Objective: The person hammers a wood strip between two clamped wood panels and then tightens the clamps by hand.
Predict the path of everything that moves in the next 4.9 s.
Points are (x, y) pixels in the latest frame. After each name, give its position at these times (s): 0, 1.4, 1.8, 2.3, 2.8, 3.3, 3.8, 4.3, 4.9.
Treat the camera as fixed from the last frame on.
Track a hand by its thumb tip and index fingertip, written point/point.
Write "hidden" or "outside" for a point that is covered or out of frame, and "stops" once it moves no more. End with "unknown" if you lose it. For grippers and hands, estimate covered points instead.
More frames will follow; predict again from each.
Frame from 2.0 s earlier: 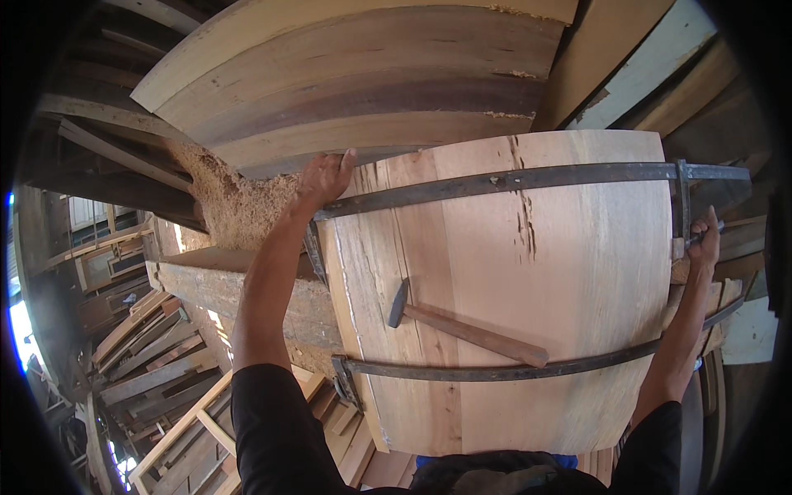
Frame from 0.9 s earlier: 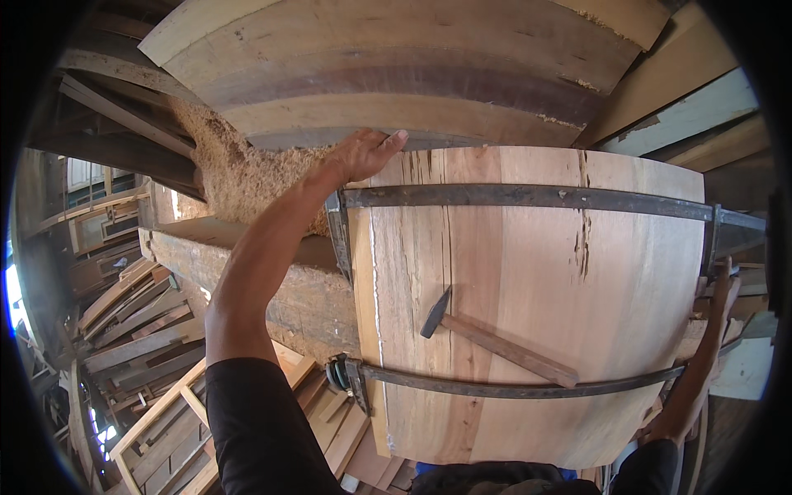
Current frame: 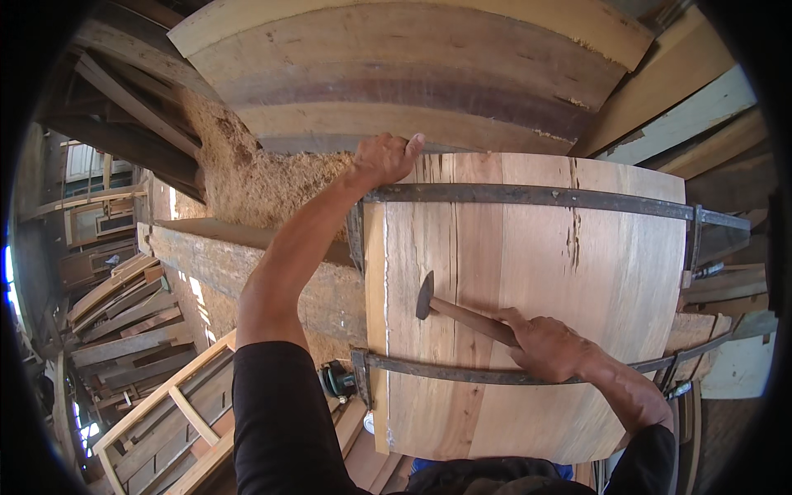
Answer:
hammer with wooden handle: (468, 318) (418, 273) (439, 256) (399, 251) (422, 246) (426, 240) (502, 303) (507, 306) (409, 279)
left hand: (421, 140)/(398, 160) (423, 135)/(401, 152) (318, 198)/(347, 206) (323, 211)/(377, 223) (379, 238)/(387, 224) (383, 241)/(389, 221) (425, 128)/(414, 134) (422, 121)/(405, 139) (421, 122)/(404, 142)
right hand: (523, 349)/(508, 310) (467, 315)/(439, 272) (468, 310)/(458, 262) (435, 288)/(416, 249) (446, 303)/(446, 250) (459, 284)/(455, 240) (526, 353)/(525, 325) (533, 357)/(540, 342) (467, 321)/(439, 283)

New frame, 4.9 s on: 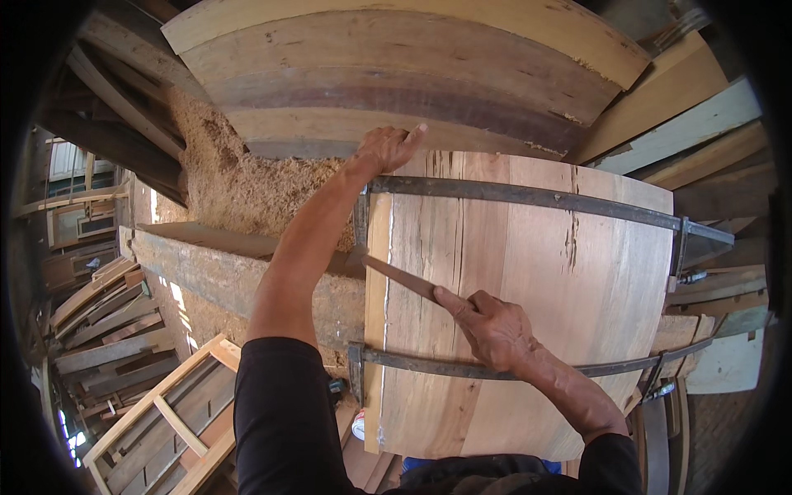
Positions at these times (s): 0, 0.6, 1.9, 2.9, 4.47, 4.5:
hammer with wooden handle: (415, 283) (482, 315) (482, 315) (482, 315) (427, 274) (422, 277)
long metal bar clamp: (547, 198) (547, 198) (534, 201) (524, 201) (561, 202) (561, 202)
left hand: (426, 128)/(405, 147) (426, 125)/(399, 136) (407, 128)/(383, 142) (416, 138)/(389, 153) (422, 133)/(398, 153) (420, 134)/(397, 153)
right hand: (471, 324)/(445, 287) (662, 303)/(670, 290) (698, 259)/(693, 271) (692, 255)/(688, 266) (482, 317)/(455, 274) (480, 318)/(453, 274)

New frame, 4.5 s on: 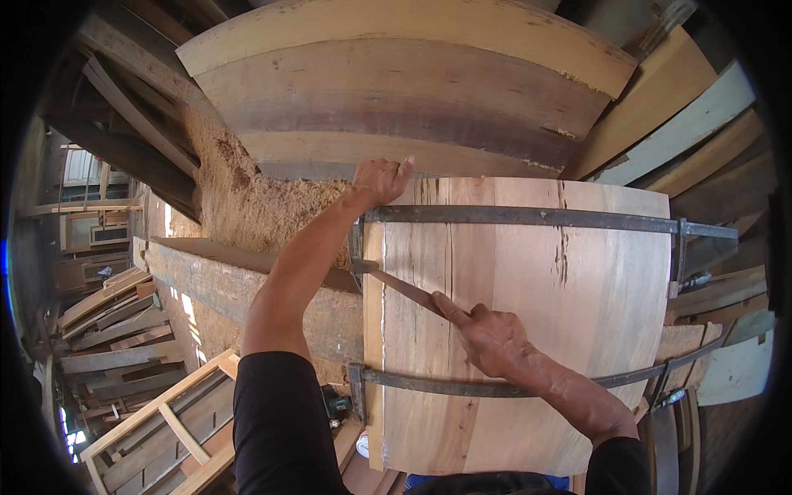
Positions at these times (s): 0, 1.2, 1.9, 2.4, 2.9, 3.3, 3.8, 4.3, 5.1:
hammer with wooden handle: (413, 293) (453, 299) (458, 271) (454, 281) (417, 332) (391, 345) (375, 331) (373, 305) (364, 291)
left hand: (413, 157)/(394, 176) (389, 135)/(379, 137) (331, 332)/(314, 311) (339, 331)/(316, 305) (330, 326)/(326, 306) (340, 197)/(340, 179) (429, 177)/(420, 176) (430, 170)/(416, 172) (428, 180)/(413, 186)
right hand: (471, 332)/(443, 290) (480, 348)/(488, 318) (478, 321)/(492, 306) (473, 336)/(486, 320) (404, 371)/(427, 368) (367, 382)/(378, 380) (333, 368)/(357, 366) (337, 340)/(366, 334) (330, 322)/(343, 325)

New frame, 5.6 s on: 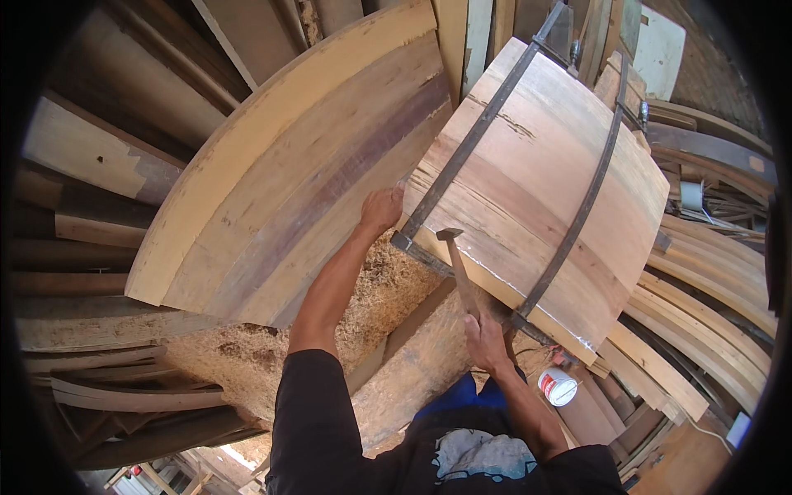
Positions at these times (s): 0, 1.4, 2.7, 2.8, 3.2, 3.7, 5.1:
hammer with wooden handle: (462, 276) (477, 260) stops
left hand: (401, 183)/(397, 201) (371, 187)/(351, 183) (542, 294)/(545, 303) (544, 301)/(546, 310) (559, 320)/(554, 317) (579, 335)/(569, 336) (592, 360)/(580, 358)
right hand: (467, 316)/(472, 321) (518, 382)/(515, 383) (493, 439)/(486, 438) (495, 448)/(490, 447) (551, 471)/(546, 470) (612, 492)/(611, 491) (628, 475)/(627, 474)

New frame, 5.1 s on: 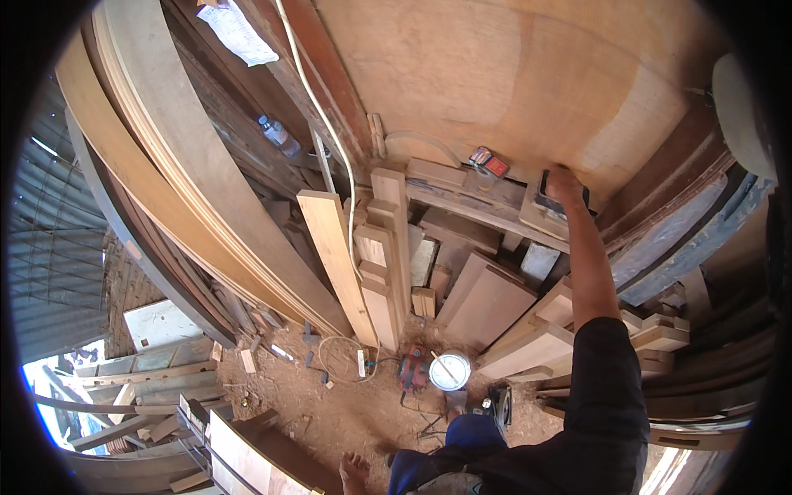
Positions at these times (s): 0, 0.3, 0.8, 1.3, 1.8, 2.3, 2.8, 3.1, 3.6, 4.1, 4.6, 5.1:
small metal nail: hidden hidden hidden (390, 434) outside outside outside outside outside stops
left hand: (343, 454)/(353, 454) (344, 451)/(353, 451) (363, 436)/(364, 436) (395, 443)/(389, 439) outside outside outside outside outside stops
right hand: (555, 181)/(555, 178) (557, 184)/(556, 182) (543, 193)/(542, 194) (388, 433)/(393, 430) outside outside outside outside outside outside outside outside

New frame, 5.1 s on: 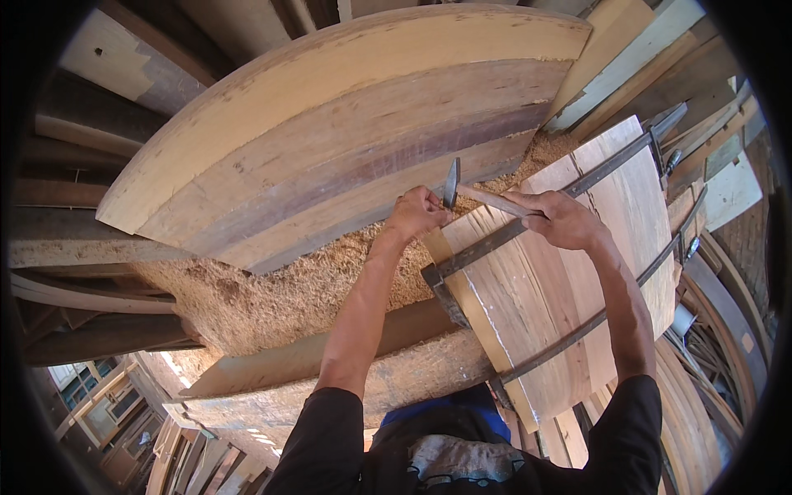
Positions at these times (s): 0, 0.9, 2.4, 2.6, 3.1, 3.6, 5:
hammer with wooden handle: (493, 200) (525, 202) (539, 244) (516, 304) (538, 247) (493, 259) (493, 324)
left hand: (447, 215)/(433, 205) (454, 239)/(436, 230) (448, 241)/(442, 233) (452, 241)/(441, 232) (445, 228)/(444, 235) (458, 234)/(444, 239) (450, 236)/(443, 232)
right hand: (533, 212)/(515, 182) (551, 240)/(545, 204) (542, 308)/(555, 262) (532, 335)/(537, 306) (544, 303)/(555, 257) (514, 311)/(515, 276) (510, 349)/(513, 322)

